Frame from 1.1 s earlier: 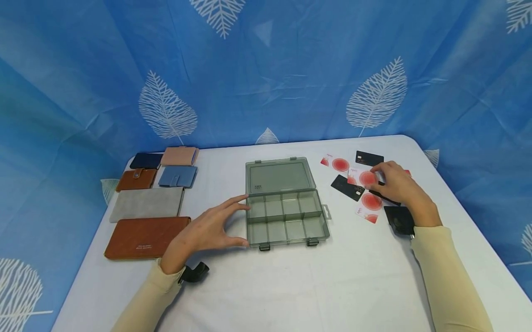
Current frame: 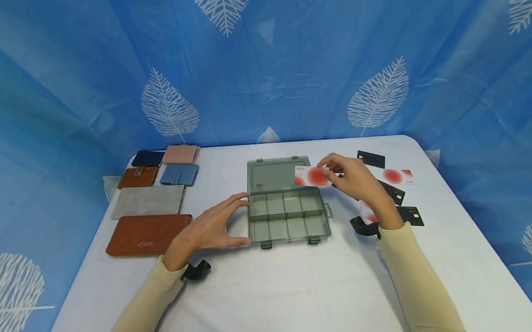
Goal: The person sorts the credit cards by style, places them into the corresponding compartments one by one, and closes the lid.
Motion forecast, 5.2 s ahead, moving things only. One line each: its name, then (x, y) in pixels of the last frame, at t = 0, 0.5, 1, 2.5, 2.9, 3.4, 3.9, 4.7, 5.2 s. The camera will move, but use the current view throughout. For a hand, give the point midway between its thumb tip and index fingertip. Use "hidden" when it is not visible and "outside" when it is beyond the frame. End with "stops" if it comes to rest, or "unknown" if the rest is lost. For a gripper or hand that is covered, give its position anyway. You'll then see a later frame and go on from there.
white card with red circle: (312, 176) (281, 196) (271, 206) (265, 208) stops
right hand: (326, 170) (291, 191) (281, 201) (276, 209) (288, 197) (320, 185) (349, 186) (358, 188) (357, 183)

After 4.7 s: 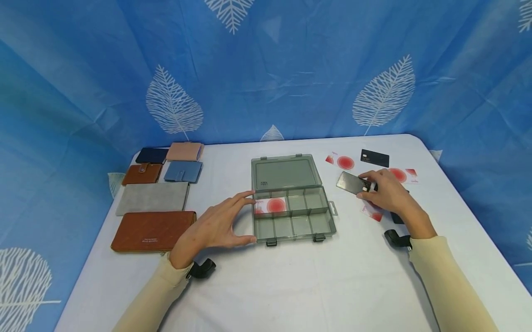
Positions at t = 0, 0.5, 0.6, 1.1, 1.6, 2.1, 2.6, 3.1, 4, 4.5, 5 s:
black credit card: (354, 184) (350, 185) (349, 184) (336, 177) (307, 190) (281, 219) (275, 228) stops
right hand: (362, 187) (361, 182) (361, 182) (346, 175) (319, 185) (291, 213) (284, 224) (284, 224) (283, 227) (298, 211) (338, 175)

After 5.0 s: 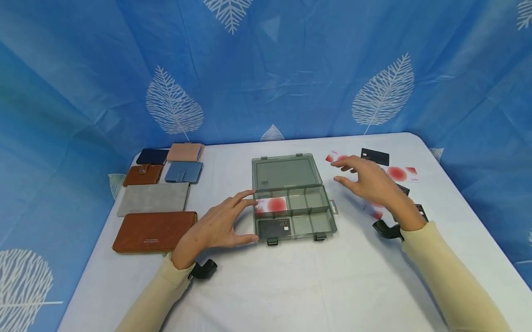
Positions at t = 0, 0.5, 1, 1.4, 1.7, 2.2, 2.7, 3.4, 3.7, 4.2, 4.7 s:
black credit card: (375, 157) (375, 157) (374, 156) (376, 156) (375, 156) (368, 155) (338, 164) (303, 190) (295, 200) (278, 223) (274, 227)
right hand: (338, 173) (376, 156) (385, 158) (387, 158) (386, 158) (383, 148) (354, 159) (316, 184) (307, 195) (289, 217) (284, 223)

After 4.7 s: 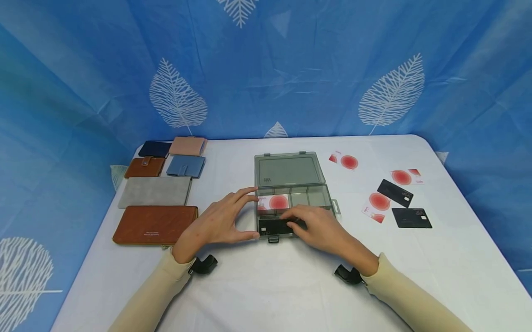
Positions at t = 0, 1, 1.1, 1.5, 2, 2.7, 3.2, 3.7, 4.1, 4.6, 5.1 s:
black credit card: (395, 193) (395, 193) (395, 193) (395, 193) (395, 193) (395, 193) (396, 194) (396, 194) (398, 193) (397, 191) (377, 183)
right hand: (286, 223) (283, 228) (283, 229) (291, 221) (326, 197) (379, 184) (397, 188) (409, 195) (409, 196) (412, 188) (391, 180)

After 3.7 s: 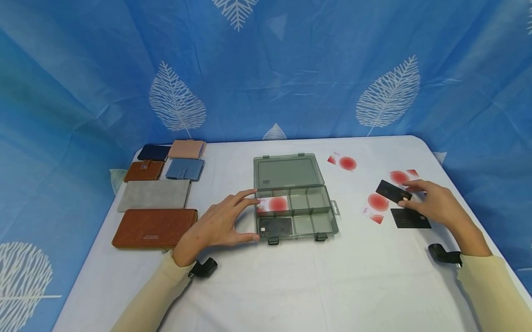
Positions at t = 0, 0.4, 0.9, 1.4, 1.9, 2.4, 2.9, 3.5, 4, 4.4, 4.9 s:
black credit card: (394, 194) (396, 192) (395, 190) (375, 182) (341, 185) (306, 194) (289, 208) (279, 227) stops
right hand: (407, 195) (407, 196) (410, 188) (389, 180) (352, 182) (317, 190) (298, 203) (286, 221) (286, 225) stops

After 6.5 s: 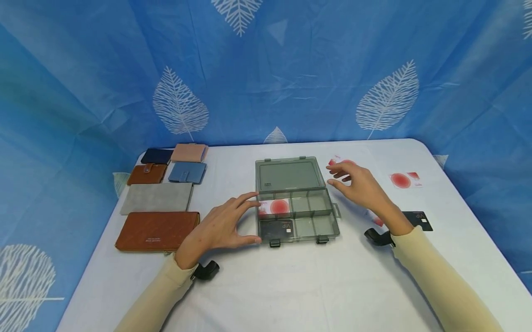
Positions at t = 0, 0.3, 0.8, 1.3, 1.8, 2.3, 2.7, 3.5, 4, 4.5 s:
white card with red circle: (342, 162) (342, 162) (344, 164) (345, 165) (346, 165) (343, 167) (332, 166) (297, 192) (286, 204) (277, 207)
right hand: (331, 177) (342, 167) (350, 165) (355, 166) (356, 169) (355, 164) (345, 163) (308, 187) (297, 200) (290, 205)

